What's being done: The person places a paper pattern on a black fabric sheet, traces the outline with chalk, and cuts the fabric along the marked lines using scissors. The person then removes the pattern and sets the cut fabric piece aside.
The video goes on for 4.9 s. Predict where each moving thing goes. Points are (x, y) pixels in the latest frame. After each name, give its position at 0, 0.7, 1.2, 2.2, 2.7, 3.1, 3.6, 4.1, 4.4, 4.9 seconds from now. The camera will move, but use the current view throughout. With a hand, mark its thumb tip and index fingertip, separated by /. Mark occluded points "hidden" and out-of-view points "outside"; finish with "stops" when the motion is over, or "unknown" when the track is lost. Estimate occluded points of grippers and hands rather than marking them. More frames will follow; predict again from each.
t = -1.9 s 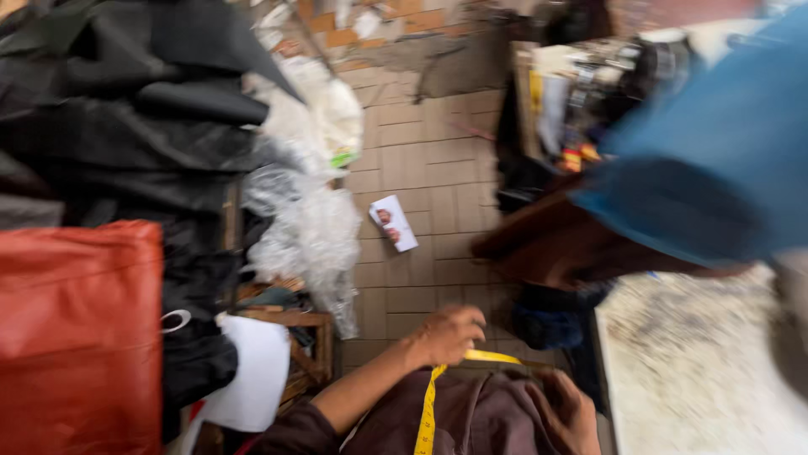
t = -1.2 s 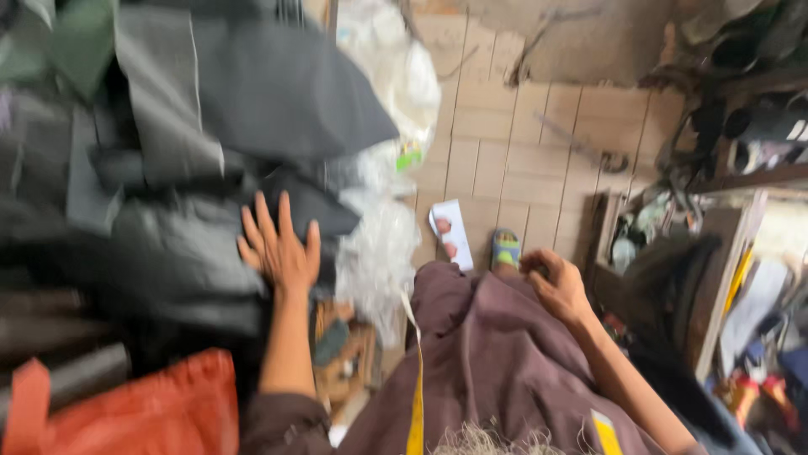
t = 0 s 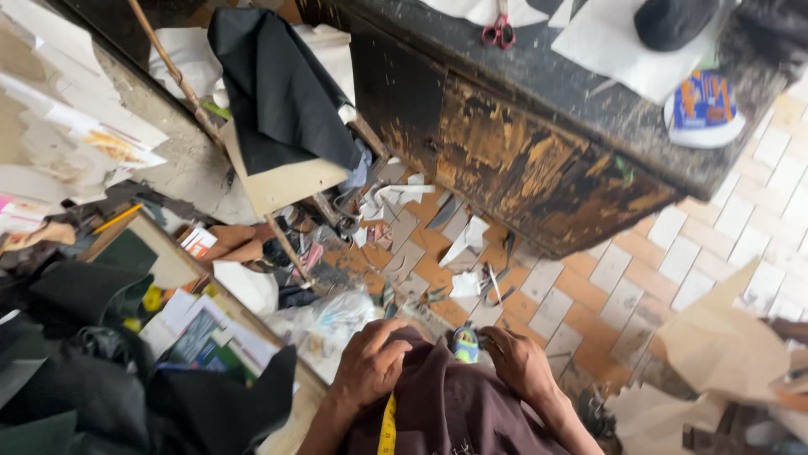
large white paper sheet: (619, 44) (619, 44) (619, 44) (619, 44) (619, 44) (619, 44) (619, 44) (619, 44) (619, 44) (667, 6)
left hand: (398, 352)/(404, 344) (438, 85)/(442, 82) (485, 6)/outside outside outside (480, 0)/outside (479, 2)/outside outside stops
right hand: (487, 345)/(484, 331) (503, 156)/(505, 153) outside outside outside outside outside outside outside outside

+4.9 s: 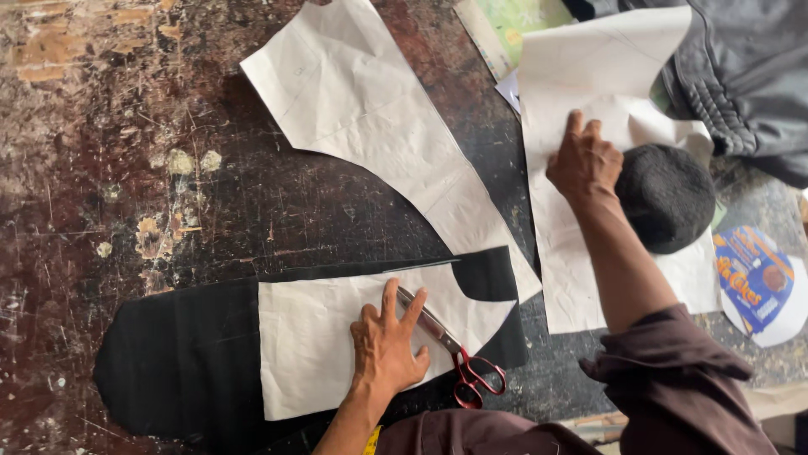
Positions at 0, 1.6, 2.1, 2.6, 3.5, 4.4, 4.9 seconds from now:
printout of yellow and black costume: hidden (479, 220) (460, 299) (463, 444) outside outside outside
left hand: (420, 351)/(420, 291) (423, 355)/(424, 290) (486, 441)/(465, 424) outside outside outside outside
right hand: (560, 155)/(581, 113) (592, 249)/(582, 243) (487, 330)/(476, 322) unknown

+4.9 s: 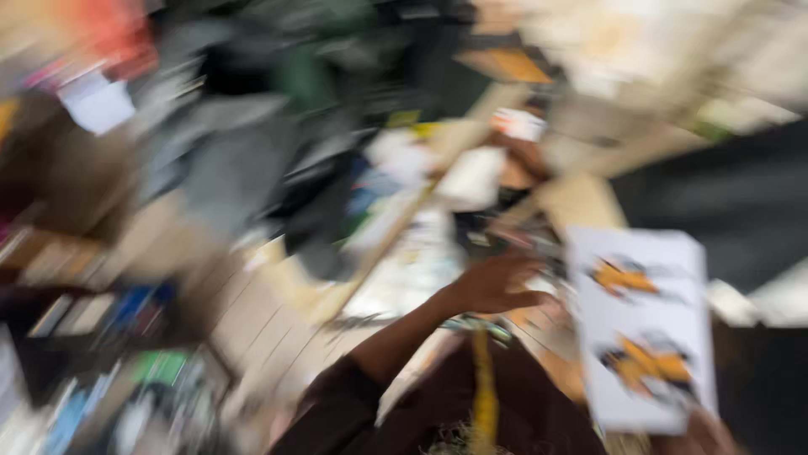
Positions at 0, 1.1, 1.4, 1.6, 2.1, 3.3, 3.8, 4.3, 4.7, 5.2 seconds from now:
printout of yellow and black costume: (638, 329) outside outside outside outside outside stops
left hand: (542, 302)/(544, 264) outside outside outside outside outside outside outside outside outside
right hand: (719, 403)/(710, 398) outside outside outside outside outside outside outside outside outside

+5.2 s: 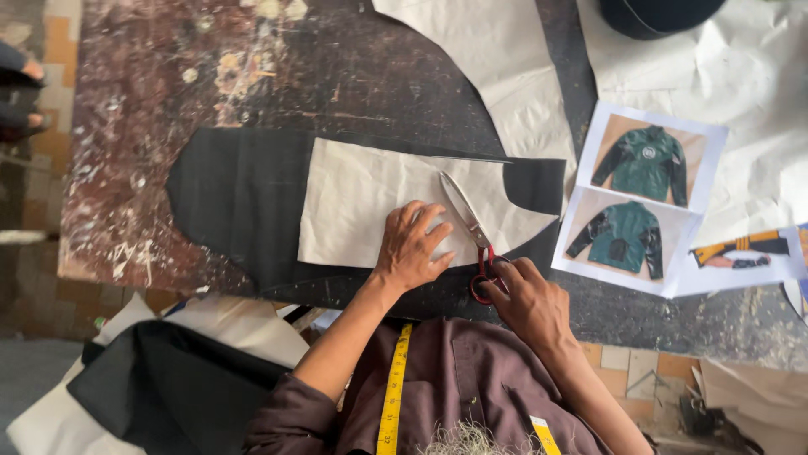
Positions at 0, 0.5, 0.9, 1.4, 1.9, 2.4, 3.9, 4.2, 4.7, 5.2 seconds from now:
small white paper pattern: (398, 202) (391, 197) (395, 198) (389, 193) (411, 197) (401, 199) (495, 203) (480, 186) (454, 171) (377, 189)
red-handled scissors: (480, 240) (534, 225) (602, 273) stops
left hand: (450, 257)/(447, 229) (447, 256)/(449, 214) (447, 254)/(449, 212) (450, 252)/(452, 213) (451, 252)/(448, 212) (385, 214)/(373, 179) (423, 180)/(414, 173) (433, 118)/(409, 73) (340, 209)/(337, 195) (267, 174)/(255, 168)
right hand: (486, 287)/(499, 267) (523, 272)/(542, 259) (573, 229)/(566, 201) (489, 181)/(451, 151) (560, 210)/(574, 198) (531, 203)/(568, 200) (572, 207)/(631, 160) (500, 138)/(511, 98) (537, 190)/(546, 180) (441, 237)/(455, 198)

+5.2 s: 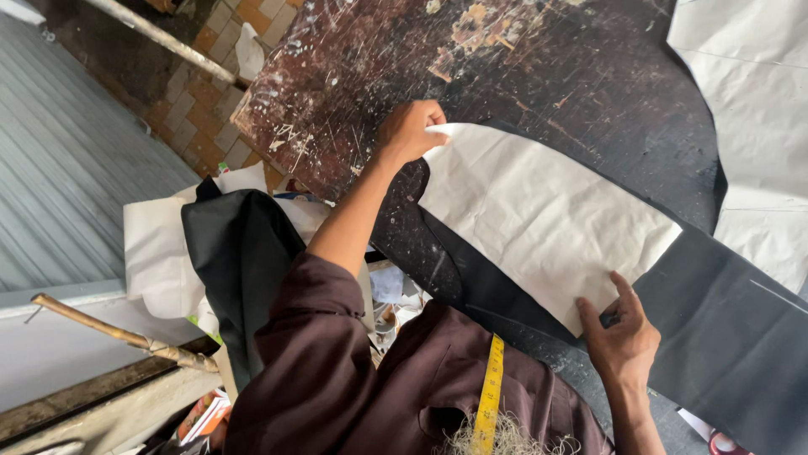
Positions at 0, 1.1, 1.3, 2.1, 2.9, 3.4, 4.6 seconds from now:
small white paper pattern: (543, 217) (527, 212) (529, 211) (522, 211) (524, 211) (520, 207) (514, 200)
small piece of tailor's chalk: hidden hidden hidden hidden hidden (590, 221) (565, 154)
left hand: (446, 141)/(438, 128) (497, 213)/(503, 173) (495, 210)/(501, 171) (498, 214)/(504, 169) (496, 214)/(501, 169) (537, 223)/(515, 161) (535, 225)/(536, 164)
right hand: (580, 302)/(616, 274) (553, 300)/(591, 272) (551, 298)/(589, 269) (553, 296)/(592, 267) (552, 300)/(591, 271) (589, 230)/(586, 215) (569, 159)/(569, 147)

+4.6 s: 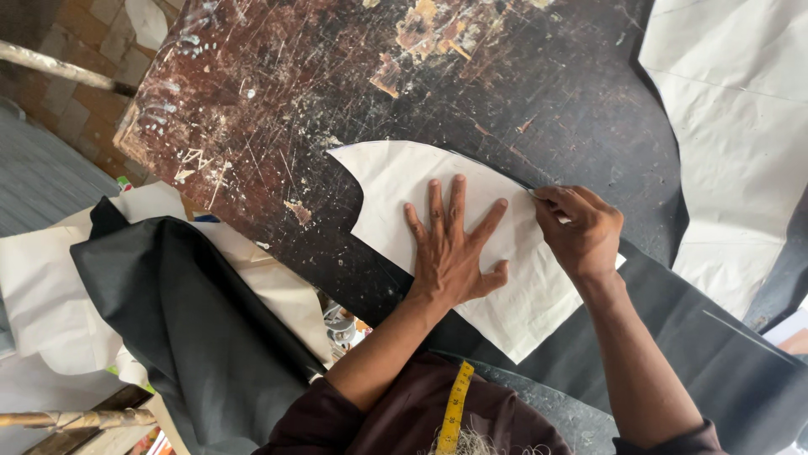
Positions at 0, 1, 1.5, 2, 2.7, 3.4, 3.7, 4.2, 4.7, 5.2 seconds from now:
small white paper pattern: (477, 238) (469, 243) (479, 247) (477, 248) (479, 258) (481, 252) (482, 253) (477, 254) (475, 258) (482, 251)
small piece of tailor's chalk: (533, 193) (598, 236) (646, 269) hidden hidden hidden (617, 297) (528, 308) (528, 312) hidden
left hand: (500, 266)/(500, 200) (503, 263)/(506, 200) (503, 263)/(506, 202) (504, 262)/(503, 201) (507, 270)/(498, 206) (507, 273)/(499, 207) (508, 271)/(498, 206) (506, 273)/(497, 208) (505, 278)/(495, 212) (406, 253)/(463, 201)
right hand: (537, 199)/(538, 187) (594, 238)/(599, 226) (648, 278)/(658, 267) (625, 283)/(641, 265) (596, 280)/(629, 255) (592, 284)/(626, 258) (617, 304)/(619, 283) (530, 310)/(524, 295) (525, 314)/(523, 299) (494, 313)/(494, 297)

